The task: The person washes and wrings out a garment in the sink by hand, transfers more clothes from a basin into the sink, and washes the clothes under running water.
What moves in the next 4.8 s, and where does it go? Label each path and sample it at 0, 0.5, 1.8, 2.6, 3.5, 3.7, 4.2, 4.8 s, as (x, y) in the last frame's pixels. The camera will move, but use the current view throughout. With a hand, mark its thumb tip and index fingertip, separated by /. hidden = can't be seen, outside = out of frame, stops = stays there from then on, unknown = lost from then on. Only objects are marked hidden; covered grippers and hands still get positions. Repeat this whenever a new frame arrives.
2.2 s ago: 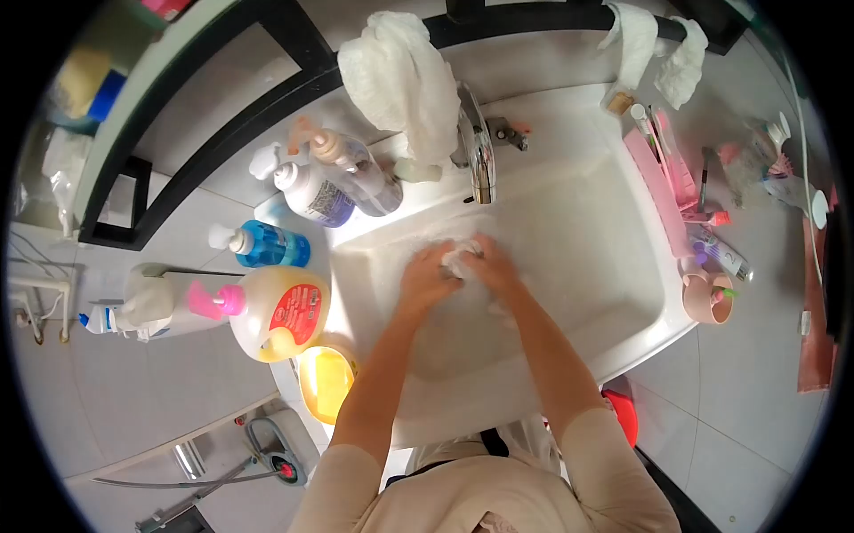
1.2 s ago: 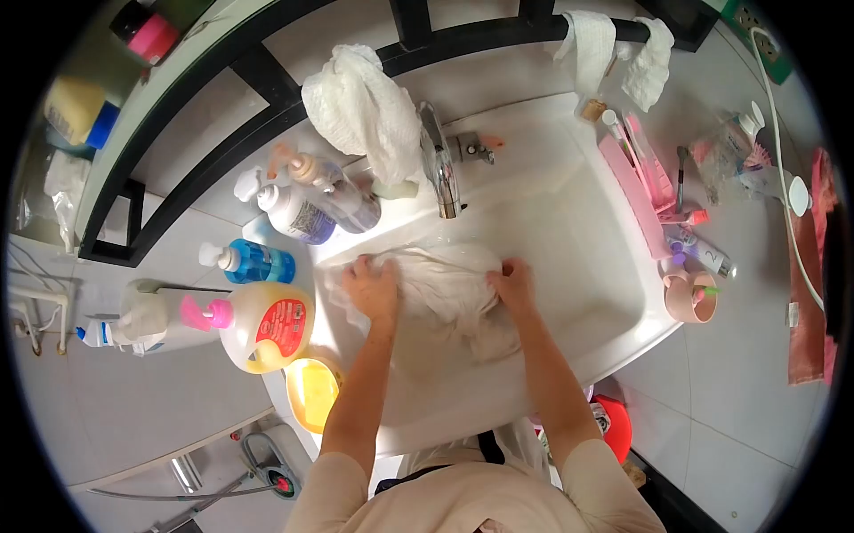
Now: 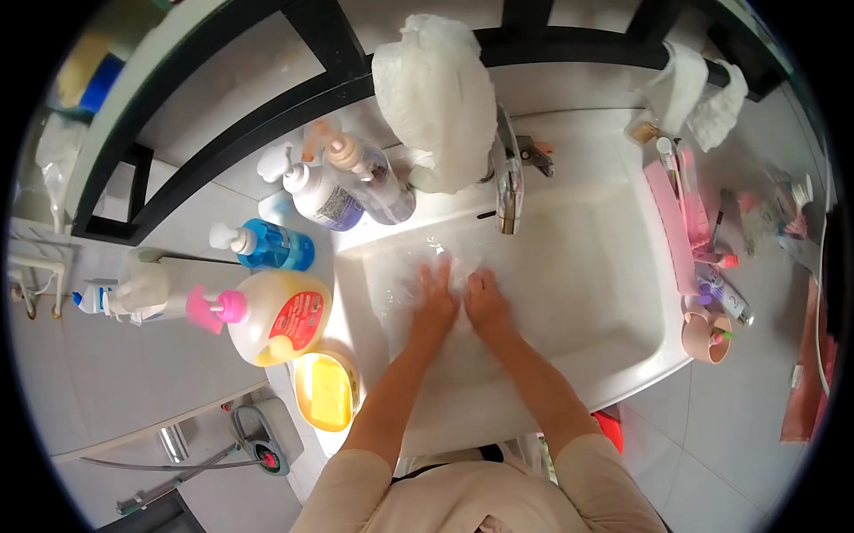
white wet garment: (456, 286) (456, 289) (475, 365) (458, 279) (454, 299) (448, 293) (452, 303) (451, 309)
left hand: (453, 295)/(445, 259) (446, 300)/(447, 281) (472, 338)/(452, 317) (460, 299)/(448, 279) (414, 305)/(405, 305) (445, 336)/(413, 309) (458, 343)/(452, 327) (453, 342)/(445, 326)
right hand: (467, 298)/(468, 282) (462, 289)/(474, 267) (492, 381)/(508, 294) (469, 292)/(470, 269) (510, 263)/(515, 259) (472, 259)/(486, 241) (425, 328)/(430, 313) (433, 284)/(443, 277)

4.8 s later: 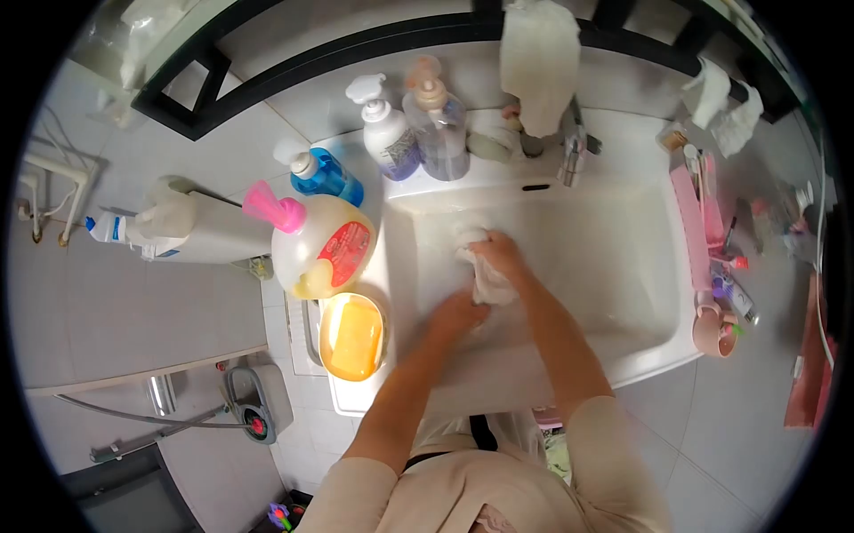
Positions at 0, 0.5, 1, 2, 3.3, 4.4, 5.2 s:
white wet garment: (486, 274) (498, 271) (519, 263) (532, 270) (519, 275) (482, 273) (501, 284)
left hand: (484, 306)/(476, 292) (473, 272)/(467, 252) (568, 288)/(559, 285) (525, 224)/(511, 223) (581, 272)/(573, 256) (477, 277)/(473, 253) (481, 306)/(486, 275)
right hand: (473, 248)/(481, 243) (570, 263)/(576, 246) (554, 246)/(538, 238) (572, 246)/(559, 242) (563, 250)/(546, 247) (495, 246)/(498, 231) (524, 290)/(535, 270)

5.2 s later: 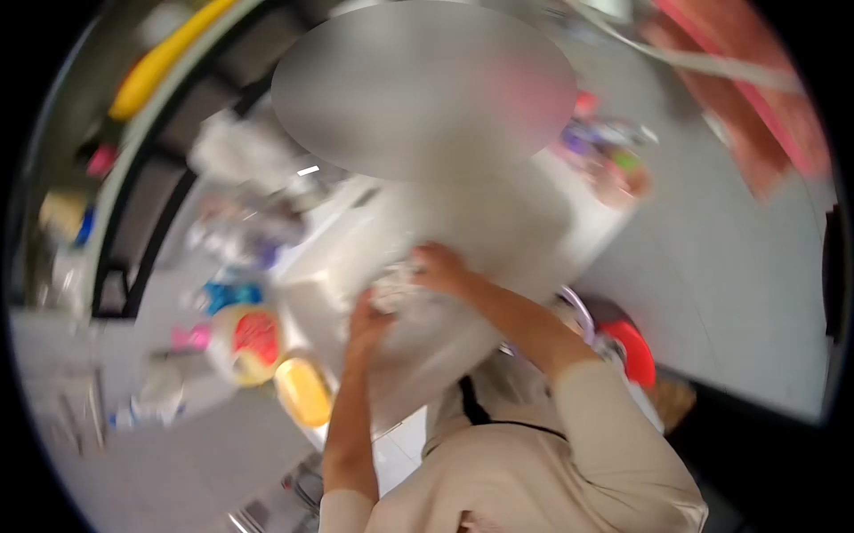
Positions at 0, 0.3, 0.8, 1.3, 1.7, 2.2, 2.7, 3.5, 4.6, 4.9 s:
white wet garment: (395, 286) (397, 301) (401, 329) (411, 321) (419, 315) (409, 289) (389, 286) (400, 276) (391, 273) (419, 274)
left hand: (393, 313)/(381, 288) (397, 321)/(392, 304) (394, 319)/(389, 304) (493, 199)/(494, 173) (344, 259)/(348, 238) (403, 305)/(380, 305) (331, 280)/(309, 274) (361, 273)/(349, 251) (336, 275)/(325, 274) (403, 252)/(401, 251)
right hand: (415, 279)/(415, 257) (299, 237)/(301, 232) (427, 314)/(400, 293) (425, 306)/(418, 287) (403, 289)/(405, 272) (417, 276)/(394, 259) (439, 233)/(436, 229) (421, 245)/(417, 246) (424, 263)/(433, 247) (402, 230)/(410, 236)

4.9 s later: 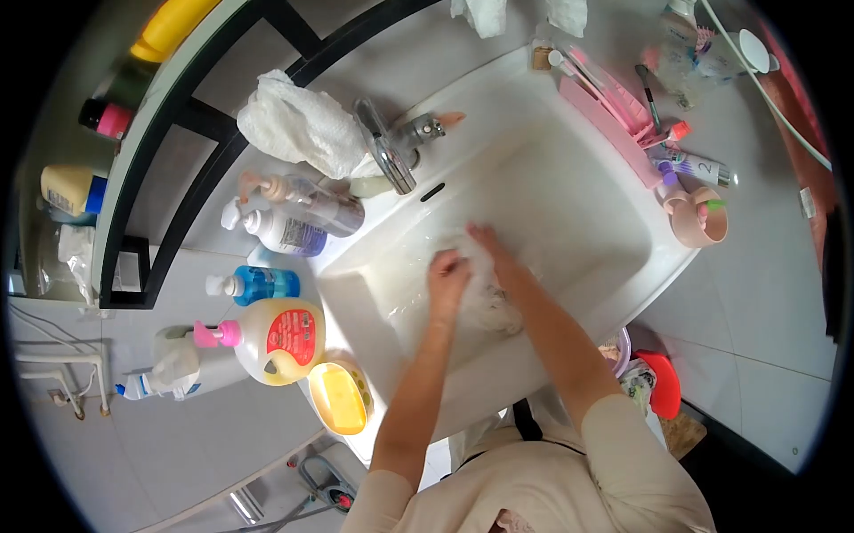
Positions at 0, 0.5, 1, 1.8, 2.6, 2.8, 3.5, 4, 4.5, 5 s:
white wet garment: (478, 284) (459, 274) (467, 276) (461, 306) (333, 218) (408, 288) (357, 297) (441, 310) (453, 313) (455, 321)
left hand: (466, 260)/(464, 258) (398, 276)/(394, 280) (508, 263)/(506, 252) (448, 281)/(432, 231) (217, 214)/(181, 151) (324, 289)/(314, 265) (454, 295)/(390, 248) (450, 314)/(464, 303) (452, 298)/(434, 276) (470, 307)/(468, 297)
right hand: (464, 233)/(469, 239) (486, 253)/(488, 231) (495, 238)/(478, 235) (441, 267)/(435, 251) (439, 293)/(438, 265) (489, 261)/(488, 240) (347, 303)/(336, 266) (425, 263)/(404, 243) (417, 282)/(406, 262) (417, 286)/(399, 278)

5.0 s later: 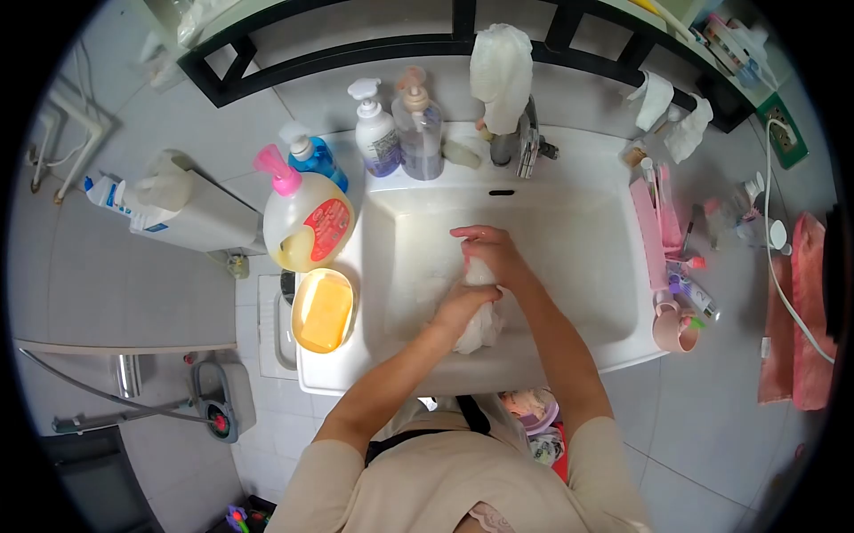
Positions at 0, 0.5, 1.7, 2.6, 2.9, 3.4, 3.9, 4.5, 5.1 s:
white wet garment: (478, 296) (466, 295) (456, 299) (485, 301) (505, 294) (498, 309) (477, 309) (477, 289) (483, 314)
left hand: (496, 292)/(495, 284) (489, 296)/(479, 288) (552, 402)/(548, 381) (455, 311)/(453, 312) (508, 317)/(488, 258) (514, 317)/(515, 303) (490, 303)/(478, 294) (490, 310)/(496, 283) (491, 320)/(450, 275)
right hand: (467, 250)/(454, 235) (466, 262)/(465, 262) (477, 279)/(476, 274) (505, 259)/(505, 236) (511, 250)/(508, 211) (487, 266)/(472, 238) (463, 250)/(466, 255) (543, 279)/(482, 270) (481, 272)/(482, 261)

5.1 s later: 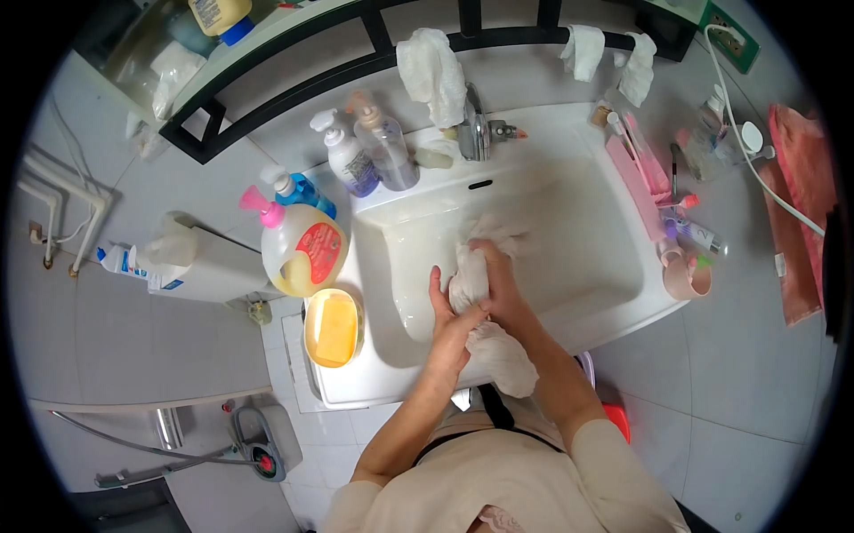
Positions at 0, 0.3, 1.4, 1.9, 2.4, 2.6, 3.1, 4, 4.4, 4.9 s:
white wet garment: (476, 300) (478, 297) (476, 294) (471, 303) (462, 302) (474, 303) (463, 299) (471, 316) (455, 309) (458, 330)
left hand: (482, 303)/(438, 270) (495, 303)/(495, 292) (496, 299)/(493, 298) (454, 291)/(461, 286) (442, 271)/(466, 267) (452, 269)/(487, 268) (442, 255)/(460, 252) (484, 273)/(479, 264) (452, 261)/(481, 266) (488, 275)/(480, 249)
right hand: (464, 260)/(465, 250) (460, 275)/(481, 269) (451, 272)/(461, 266) (460, 295)/(468, 282) (494, 262)/(481, 276) (496, 240)/(474, 239) (461, 241)/(461, 231) (453, 241)/(456, 221) (462, 260)/(455, 200) (447, 248)/(440, 250)

